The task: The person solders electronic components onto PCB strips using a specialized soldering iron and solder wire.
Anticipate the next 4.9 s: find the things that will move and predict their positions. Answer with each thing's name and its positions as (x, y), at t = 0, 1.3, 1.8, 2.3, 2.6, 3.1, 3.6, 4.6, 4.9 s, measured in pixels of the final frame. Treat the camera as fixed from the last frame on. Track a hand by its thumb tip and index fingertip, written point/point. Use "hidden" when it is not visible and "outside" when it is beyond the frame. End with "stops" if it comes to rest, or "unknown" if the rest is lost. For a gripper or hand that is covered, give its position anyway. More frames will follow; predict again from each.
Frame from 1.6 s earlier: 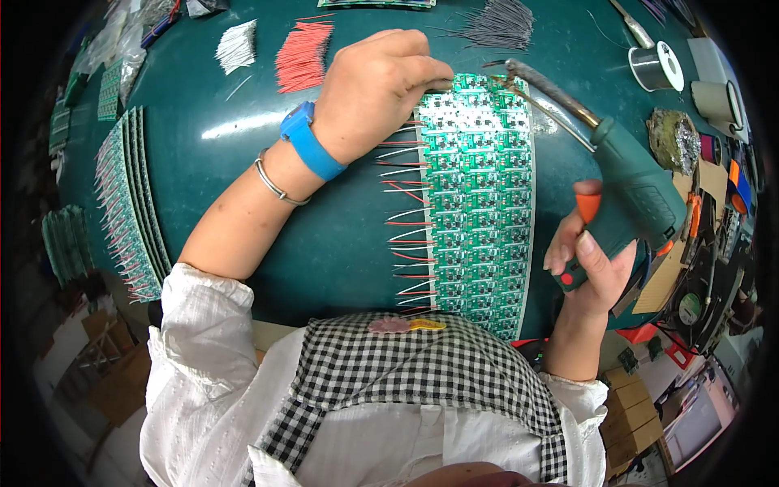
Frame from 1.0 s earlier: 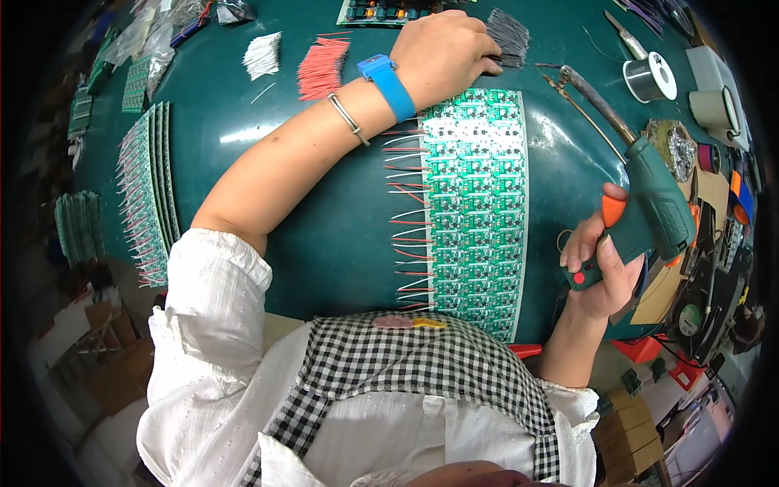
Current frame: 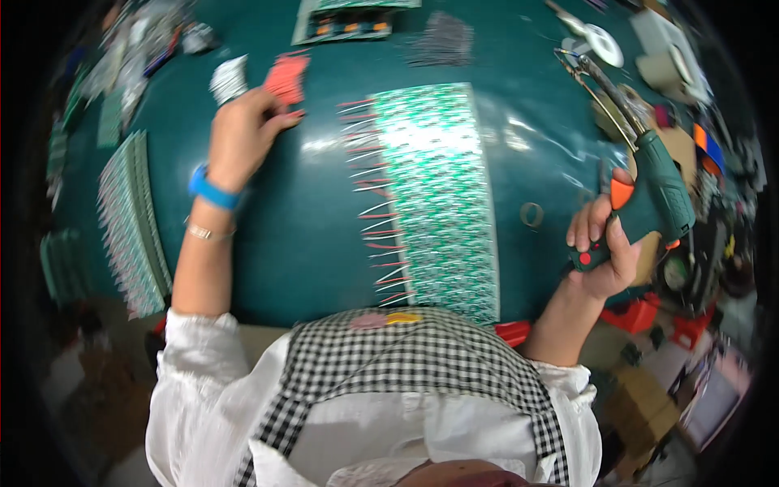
green soldering gun: (657, 185) (708, 180) (553, 148) (577, 153) (563, 160) (554, 162) (582, 154) (565, 183) (560, 181)
bunch of short red wires: (278, 105) (376, 146) (440, 172) (406, 101) (409, 105) (408, 107) (409, 105) (410, 120) (411, 121)
left hand: (292, 118)/(282, 111) (378, 157)/(386, 153) (444, 185)/(450, 183) (401, 101)/(407, 93) (403, 105)/(410, 96) (402, 107)/(409, 99) (404, 104)/(409, 97) (402, 121)/(412, 113) (403, 120)/(411, 113)
right hand: (621, 220)/(617, 166) (659, 233)/(653, 161) (495, 213)/(494, 132) (542, 204)/(539, 161) (524, 214)/(528, 173) (517, 216)/(523, 185) (542, 216)/(536, 167) (528, 237)/(528, 196) (523, 234)/(526, 203)

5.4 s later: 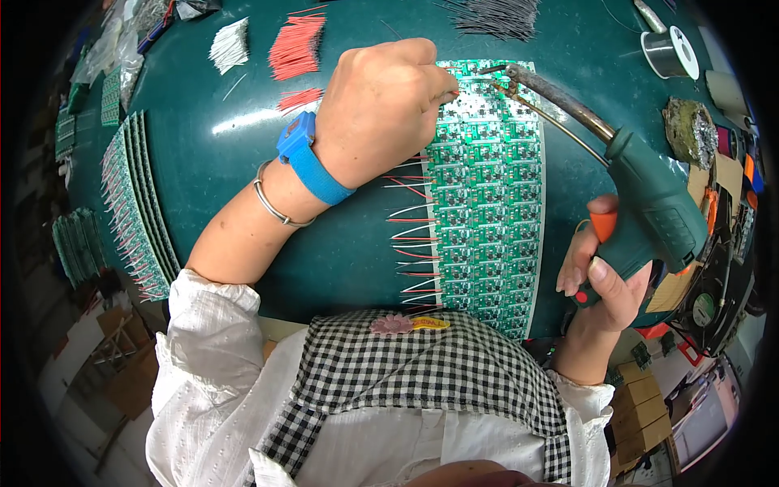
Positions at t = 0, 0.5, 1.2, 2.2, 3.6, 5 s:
green soldering gun: (651, 197) (657, 213) (632, 221) (647, 229) (629, 241) (725, 298)
bunch of short red wires: (452, 93) (448, 94) (460, 113) (454, 112) hidden hidden
left hand: (444, 90)/(455, 84) (440, 84)/(450, 76) (451, 112)/(457, 105) (439, 105)/(448, 99) (446, 130)/(458, 127) (458, 131)/(467, 131)
right hand: (597, 262)/(598, 196) (610, 272)/(611, 208) (584, 275)/(586, 227) (597, 286)/(600, 220) (578, 295)/(585, 239) (690, 303)/(704, 258)

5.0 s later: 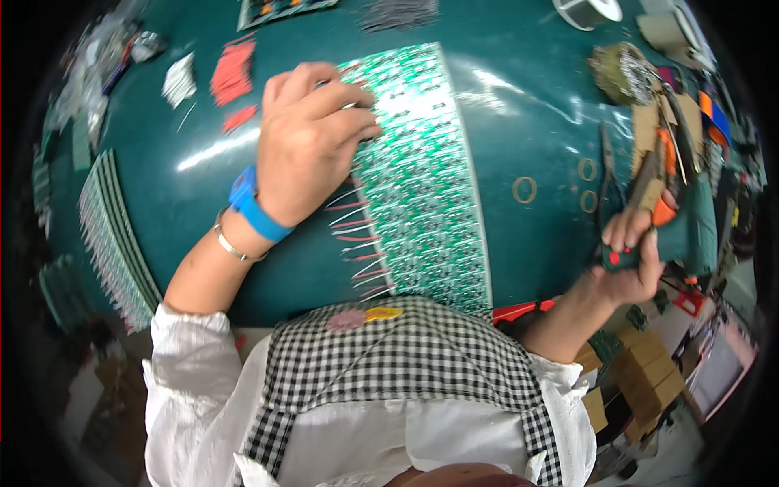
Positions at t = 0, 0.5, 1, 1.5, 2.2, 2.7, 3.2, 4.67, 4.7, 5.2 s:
green soldering gun: (696, 222) (565, 230) (566, 218) (556, 214) (568, 209) (577, 206) (578, 209) (572, 226) stops
left hand: (367, 123)/(372, 120) (364, 153)/(372, 145) (364, 139)/(371, 132) (365, 143)/(372, 137) (367, 141)/(373, 138) (368, 141)/(374, 138) (367, 142)/(372, 137) (370, 162)/(379, 156) stops
right hand: (657, 236)/(662, 189) (519, 284)/(521, 225) (517, 276)/(521, 219) (509, 269)/(514, 226) (519, 276)/(517, 221) (530, 266)/(527, 207) (529, 267)/(527, 203) (518, 290)/(521, 232) (524, 289)/(525, 230) (524, 285)/(527, 223)

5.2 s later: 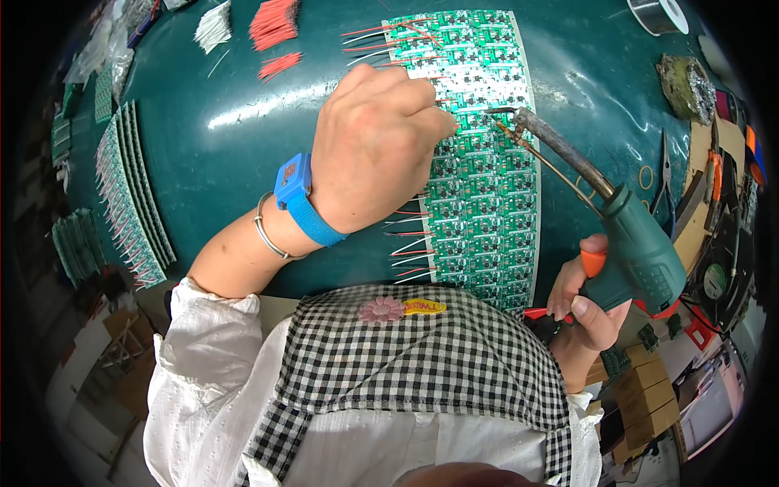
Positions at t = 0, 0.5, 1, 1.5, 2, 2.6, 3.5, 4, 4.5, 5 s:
green soldering gun: (638, 246) (635, 263) (619, 258) (632, 261) (631, 264) (619, 276) (629, 280) (625, 280) (620, 289) (606, 286)
left hand: (432, 127)/(443, 125) (422, 132)/(450, 128) (433, 147)/(452, 144) (434, 148)/(456, 144) (426, 150)/(446, 150) (430, 164)/(459, 166) (424, 169)/(458, 165) (430, 176)/(447, 170) (436, 196)/(455, 187) (433, 191)/(452, 184)
right hand: (581, 295)/(591, 228) (583, 309)/(592, 244) (560, 309)/(573, 251) (575, 308)/(580, 251) (577, 312)/(583, 251) (568, 317)/(578, 266) (574, 323)/(581, 267) (571, 328)/(579, 268) (568, 327)/(582, 271) (551, 330)/(564, 280)

